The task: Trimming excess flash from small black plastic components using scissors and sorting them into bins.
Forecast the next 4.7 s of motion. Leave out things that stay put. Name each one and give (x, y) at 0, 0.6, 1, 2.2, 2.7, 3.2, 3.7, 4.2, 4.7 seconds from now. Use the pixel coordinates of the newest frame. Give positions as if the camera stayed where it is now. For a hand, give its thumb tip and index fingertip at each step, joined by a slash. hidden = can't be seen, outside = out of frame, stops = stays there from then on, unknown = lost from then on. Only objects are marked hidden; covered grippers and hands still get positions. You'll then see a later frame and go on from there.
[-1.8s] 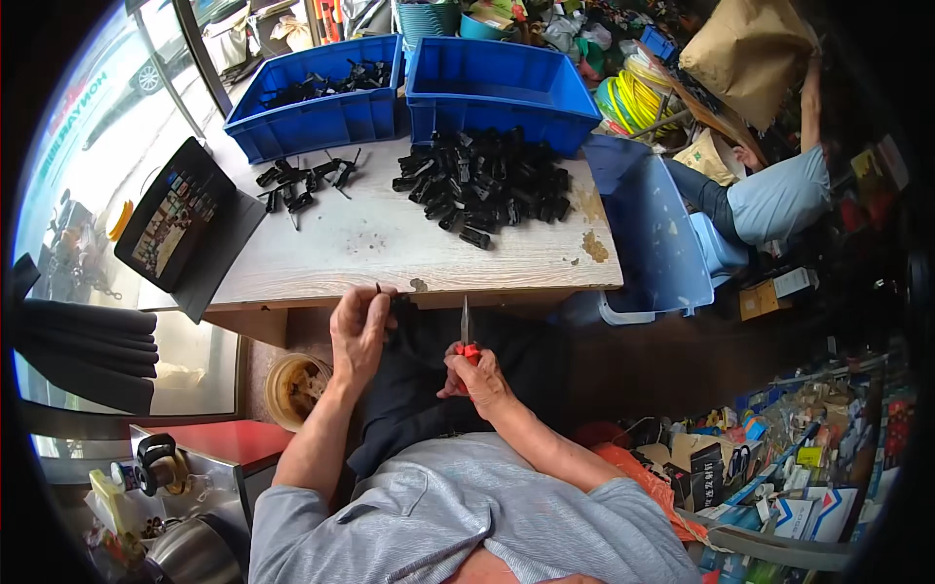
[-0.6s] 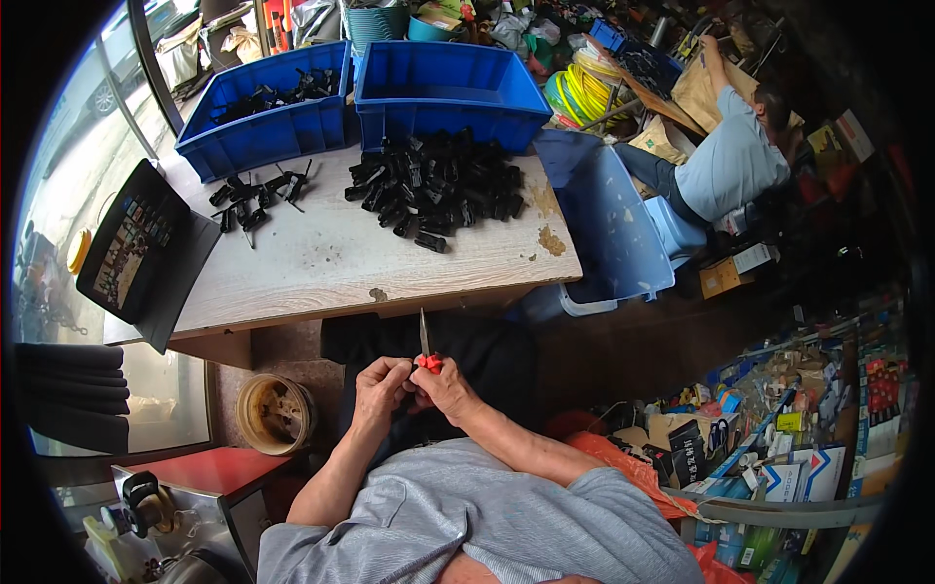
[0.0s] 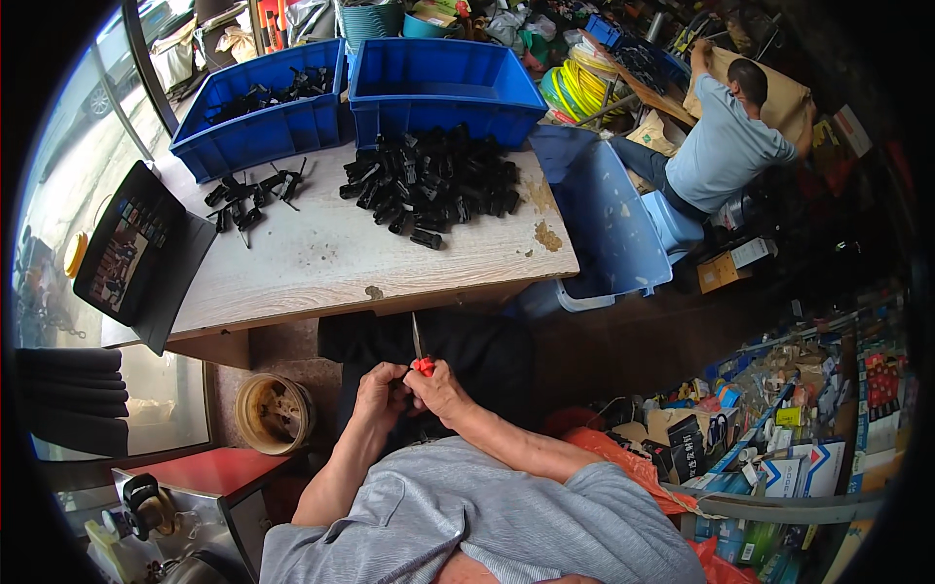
small black plastic part: (402, 384) (408, 383) (401, 375) (384, 345) (383, 322) (388, 323) (385, 326) stops
left hand: (399, 371)/(402, 372) (405, 371)/(410, 375) (395, 381)/(400, 359) (388, 356)/(384, 346) (383, 329)/(381, 321) (389, 330)/(385, 323) (388, 332)/(383, 327) (388, 338)/(383, 329) (380, 333)/(376, 327)

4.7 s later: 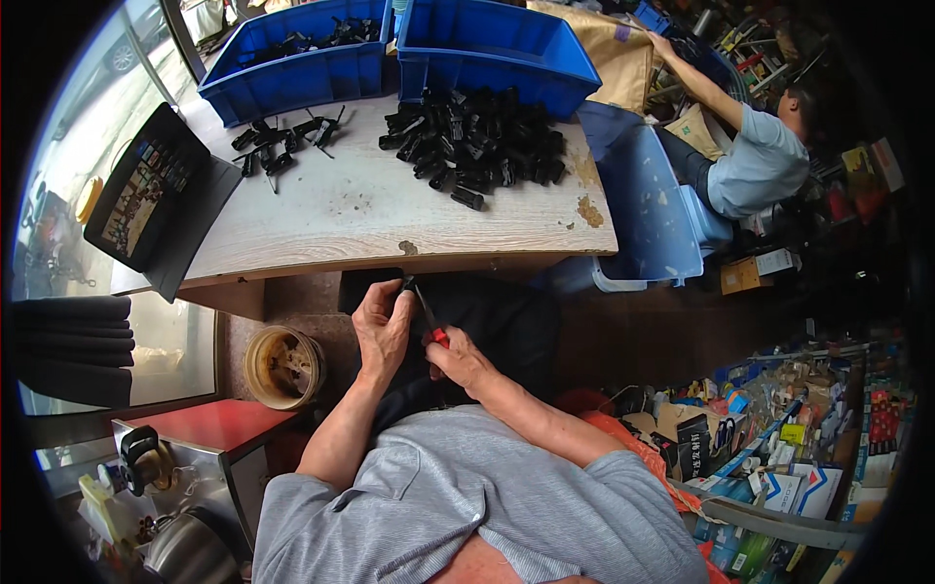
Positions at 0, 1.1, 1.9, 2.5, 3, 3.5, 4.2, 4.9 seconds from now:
red-handled scissors: (437, 331) (462, 328) (467, 304) (459, 314) (456, 318) (449, 324) (470, 305) (459, 308)
small black plastic part: hidden hidden (432, 315) (430, 331) (434, 335) (428, 341) (435, 326) (418, 311)
left hand: (408, 292)/(404, 286) (334, 145)/(324, 129) (428, 321)/(429, 304) (418, 317)/(420, 306) (427, 324)/(434, 325) (429, 327)/(429, 334) (430, 348)/(434, 314) (419, 325)/(413, 315)
right hand: (428, 350)/(425, 346) (447, 342)/(447, 345) (445, 313)/(445, 317) (439, 329)/(442, 331) (436, 333)/(436, 342) (432, 340)/(435, 346) (448, 311)/(448, 327) (441, 318)/(441, 331)

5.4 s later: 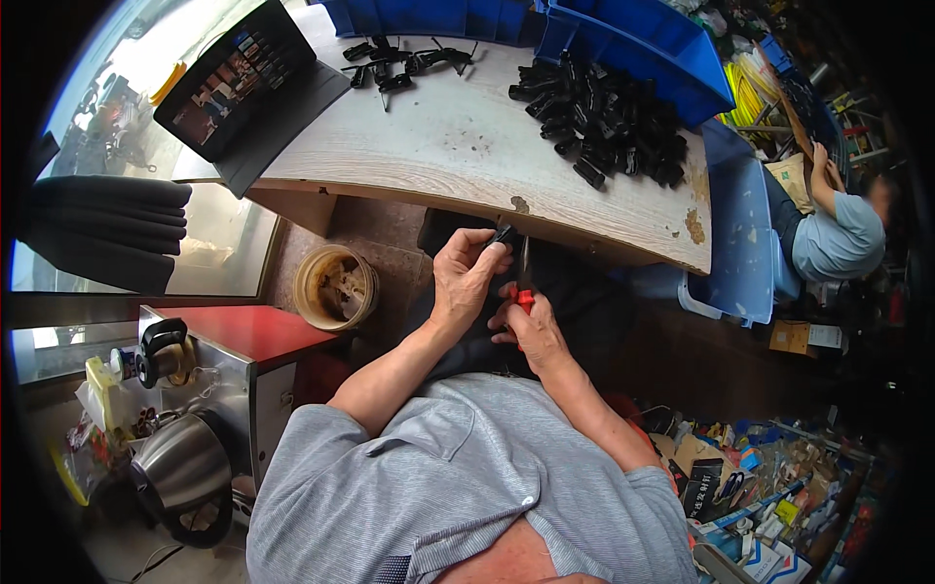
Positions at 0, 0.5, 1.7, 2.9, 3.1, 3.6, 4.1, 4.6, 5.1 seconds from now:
red-handled scissors: (524, 292) (519, 293) (520, 292) (545, 300) (550, 301) (546, 300) (550, 297) stops
small black plastic part: (504, 237) (509, 237) (506, 240) (582, 79) hidden hidden hidden hidden hidden
small black plastic part: (456, 57) (456, 57) (456, 57) (456, 57) (460, 62) (470, 75) (478, 87) (444, 92) (448, 139)
small black plastic part: (428, 60) (428, 60) (428, 60) (428, 60) (428, 60) (437, 77) (440, 92) (444, 108) (444, 108)
left hand: (498, 245)/(495, 235) (507, 247)/(502, 238) (506, 249)/(500, 241) (584, 92)/(576, 61) (498, 65)/(500, 46) (488, 96)/(486, 87) (487, 92)/(478, 91) (455, 87)/(452, 90) (433, 125)/(435, 129)
right hand: (507, 304)/(501, 295) (502, 306)/(499, 291) (501, 308)/(500, 292) (528, 306)/(525, 306) (531, 309)/(529, 307) (528, 307)/(527, 307) (533, 302)/(530, 304) (532, 296)/(532, 303) (528, 295)/(527, 302)

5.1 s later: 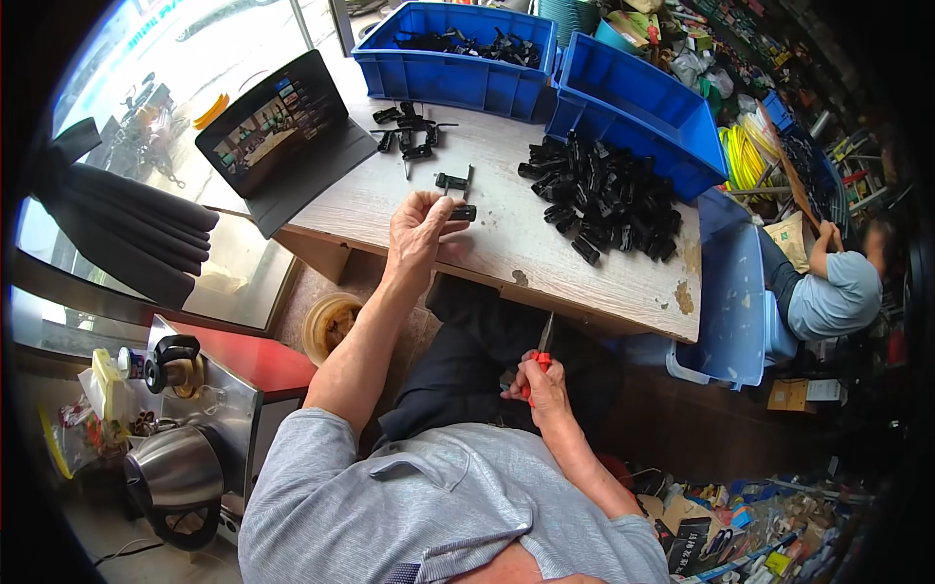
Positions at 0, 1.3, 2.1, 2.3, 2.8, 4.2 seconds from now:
red-handled scissors: (544, 356) (544, 348) (548, 342) (545, 344) (542, 342) (512, 352)
small black plastic part: (460, 213) (510, 359) (509, 351) (505, 352) (504, 360) (505, 302)
left hand: (448, 198)/(449, 201) (516, 342)/(514, 351) (504, 340)/(518, 339) (499, 361)/(516, 336) (497, 376)/(514, 347) (503, 311)/(501, 299)
right hand: (524, 359)/(522, 366) (522, 354)/(523, 351) (525, 341)/(525, 346) (525, 339)/(524, 346) (521, 344)/(519, 350) (494, 365)/(494, 350)

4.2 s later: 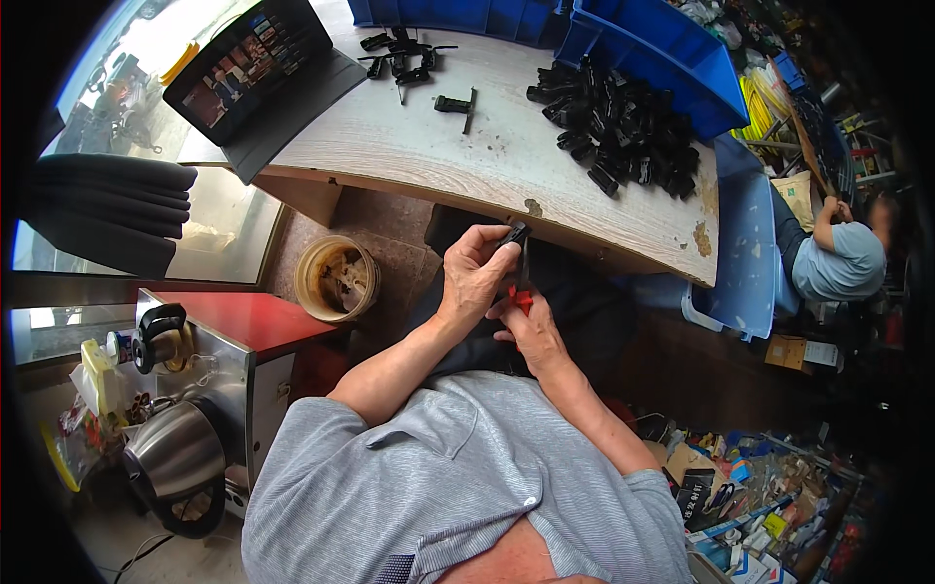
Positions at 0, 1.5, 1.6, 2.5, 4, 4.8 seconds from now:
red-handled scissors: (522, 291) (524, 298) (524, 299) (555, 291) (564, 288) (555, 287)
small black plastic part: (454, 105) (454, 105) (454, 105) hidden (522, 299) (519, 290)
left hand: (513, 246)/(509, 232) (518, 254)/(515, 241) (517, 252)/(515, 240) (471, 114)/(467, 97) (526, 310)/(528, 290) (517, 273)/(534, 272)
right hand: (503, 305)/(501, 289) (509, 307)/(504, 311) (511, 307)/(505, 309) (537, 297)/(533, 298) (540, 290)/(544, 287) (535, 293)/(537, 291)

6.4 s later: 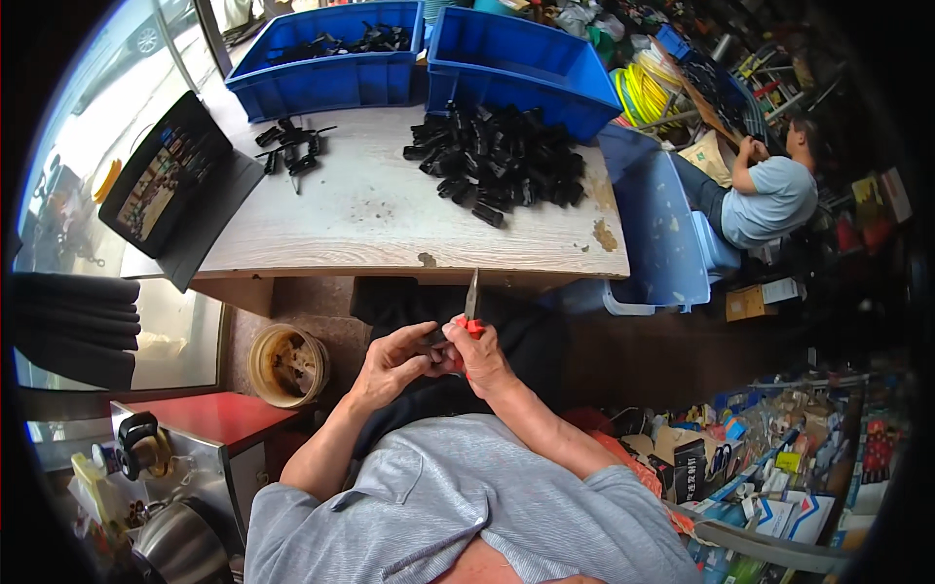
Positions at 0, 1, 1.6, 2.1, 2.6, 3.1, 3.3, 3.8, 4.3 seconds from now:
red-handled scissors: (472, 321) (463, 330) (451, 338) (455, 342) (472, 331) (484, 333) stops
small black plastic part: (435, 339) (428, 288) (431, 290) (433, 295) (453, 264) hidden hidden hidden hidden
small black plastic part: (302, 165) (302, 165) (302, 165) (302, 165) (302, 165) hidden hidden hidden (448, 337)
left hand: (427, 358)/(435, 325) (425, 297)/(423, 285) (430, 299)/(427, 289) (434, 304)/(431, 293) (452, 268)/(445, 261) (326, 172)/(317, 149) (319, 183)/(317, 167) (399, 235)/(400, 221) (451, 327)/(450, 326)
right hand: (448, 325)/(447, 340) (447, 342)/(444, 347) (435, 356)/(432, 341) (439, 355)/(438, 363) (455, 345)/(451, 344) (468, 339)/(466, 341) (466, 337)/(463, 340) (465, 335)/(463, 336) (462, 340)/(455, 328)

